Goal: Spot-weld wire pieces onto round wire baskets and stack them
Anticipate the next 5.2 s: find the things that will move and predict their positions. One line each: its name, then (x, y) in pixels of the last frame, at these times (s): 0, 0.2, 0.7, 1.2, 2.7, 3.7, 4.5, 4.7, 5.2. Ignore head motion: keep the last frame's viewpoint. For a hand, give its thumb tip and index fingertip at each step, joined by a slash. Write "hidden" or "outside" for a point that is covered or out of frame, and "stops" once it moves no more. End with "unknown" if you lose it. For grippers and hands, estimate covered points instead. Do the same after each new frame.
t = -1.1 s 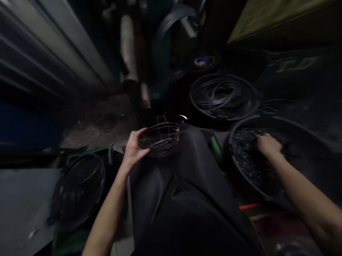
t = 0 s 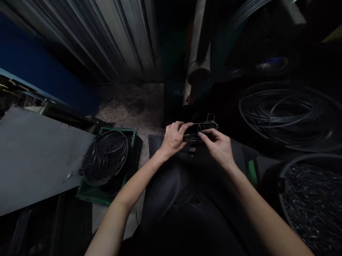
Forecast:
round wire basket: (196, 134) (196, 130) (193, 121) (192, 115) (190, 112) (186, 115) (193, 127) (194, 127) (191, 125)
small bent wire piece: (199, 132) (196, 130) (193, 122) (190, 116) (189, 114) hidden hidden hidden hidden
small bent wire piece: hidden hidden hidden hidden hidden hidden hidden (216, 135) (197, 125)
left hand: (184, 139)/(191, 124) (183, 137)/(190, 122) (181, 131)/(187, 116) (181, 124)/(184, 111) (183, 120)/(180, 108) (168, 125)/(163, 113) (177, 133)/(181, 115) (181, 133)/(186, 116) (180, 132)/(182, 115)
right hand: (199, 133)/(199, 134) (198, 131)/(197, 132) (194, 125)/(193, 125) (192, 119)/(191, 119) (190, 118)/(189, 117) (313, 158)/(316, 160) unknown

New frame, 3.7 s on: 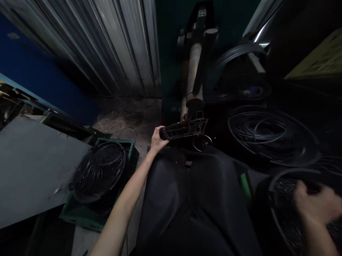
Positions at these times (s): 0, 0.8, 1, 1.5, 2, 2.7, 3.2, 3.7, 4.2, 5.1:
round wire basket: (184, 130) (191, 141) (192, 142) (189, 140) (190, 138) (188, 132) (189, 130) (189, 128) (187, 129) (182, 131)
small bent wire piece: hidden hidden (212, 150) (194, 141) (191, 136) (188, 132) (188, 130) (188, 127) (187, 129) hidden
left hand: (168, 139)/(164, 128) (176, 146)/(180, 131) (180, 146)/(184, 131) (179, 145)/(181, 131) (178, 144)/(182, 133) (178, 140)/(180, 129) (180, 137)/(180, 127) (180, 134)/(181, 125) (176, 133)/(180, 124) (167, 138)/(162, 127)

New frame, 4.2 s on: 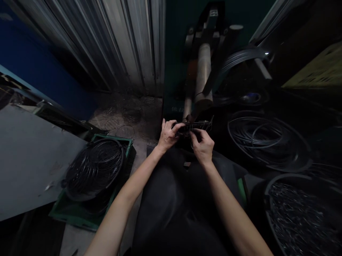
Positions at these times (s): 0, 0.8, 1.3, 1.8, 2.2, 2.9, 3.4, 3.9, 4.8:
round wire basket: (191, 129) (185, 131) (191, 139) (190, 139) (193, 139) (190, 135) (190, 130) (190, 128) (187, 129)
small bent wire piece: hidden hidden hidden hidden (200, 142) (193, 137) (190, 132) (191, 130) hidden
left hand: (179, 134)/(183, 125) (169, 138)/(164, 127) (172, 143)/(175, 130) (178, 144)/(180, 130) (182, 145)/(187, 131) (179, 142)/(182, 129) (179, 137)/(180, 126) (179, 135)/(180, 123) (173, 135)/(169, 123)
right hand: (193, 133)/(192, 131) (275, 205)/(292, 215) unknown

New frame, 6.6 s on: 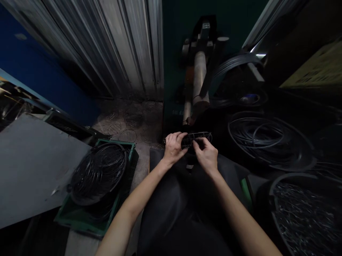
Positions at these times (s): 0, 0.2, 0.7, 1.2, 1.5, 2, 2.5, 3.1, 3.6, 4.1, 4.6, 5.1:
round wire basket: (191, 140) (192, 137) (193, 133) (191, 131) (191, 132) (190, 131) (191, 131) (188, 130) (189, 139) (191, 141) (190, 140) (193, 138)
small bent wire piece: (193, 140) (192, 137) (192, 133) (191, 131) (190, 131) (191, 131) (192, 130) hidden hidden hidden hidden hidden
small bent wire piece: hidden hidden hidden hidden hidden hidden hidden hidden hidden hidden (223, 149) (216, 161)
left hand: (186, 147)/(186, 134) (185, 144)/(185, 132) (186, 139)/(183, 128) (185, 139)/(180, 126) (185, 138)/(180, 126) (185, 136)/(181, 127) (185, 135)/(181, 127) (175, 139)/(169, 126) (180, 147)/(176, 133) (183, 148)/(181, 135) (185, 146)/(184, 134) (187, 145)/(186, 133)
right hand: (193, 141)/(194, 141) (193, 138)/(193, 139) (193, 134)/(193, 134) (192, 132)/(192, 133) (192, 132)/(191, 133) (191, 132)/(191, 133) (192, 132)/(191, 132) (281, 187)/(287, 188) (282, 207)/(289, 210) unknown

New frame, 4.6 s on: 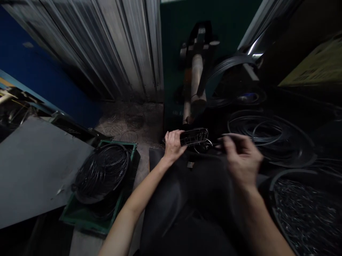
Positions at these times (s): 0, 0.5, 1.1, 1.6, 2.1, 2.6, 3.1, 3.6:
round wire basket: (190, 137) (193, 135) (191, 136) (189, 134) (190, 131) (192, 130) (193, 130) (195, 130)
small bent wire piece: (220, 144) (215, 157) (195, 135) (191, 131) (191, 131) stops
left hand: (185, 143)/(184, 132) (187, 142)/(186, 131) (187, 142)/(188, 131) (184, 140)/(187, 129) (187, 139)/(184, 130) (186, 136)/(184, 128) stops
right hand: (222, 140)/(220, 138) (216, 155)/(212, 155) (196, 136)/(194, 138) (192, 133)/(191, 135) (192, 132)/(191, 134) (192, 129)/(191, 131) stops

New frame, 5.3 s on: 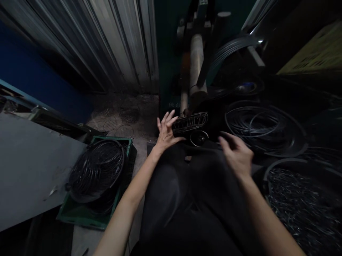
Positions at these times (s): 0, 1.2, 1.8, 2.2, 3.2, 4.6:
round wire basket: (188, 123) (193, 134) (186, 128) (186, 125) (192, 147) (194, 138)
small bent wire piece: hidden hidden (266, 188) (266, 187) (225, 170) (194, 139)
left hand: (184, 136)/(176, 119) (178, 147)/(178, 139) (173, 138)/(167, 126) (173, 135)/(166, 124) (185, 152)/(185, 137) (182, 145)/(189, 132)
right hand: (222, 139)/(222, 134) (277, 192)/(281, 203) (269, 186)/(265, 188) (267, 187)/(264, 188) (228, 166)/(226, 166) (195, 140)/(194, 141)

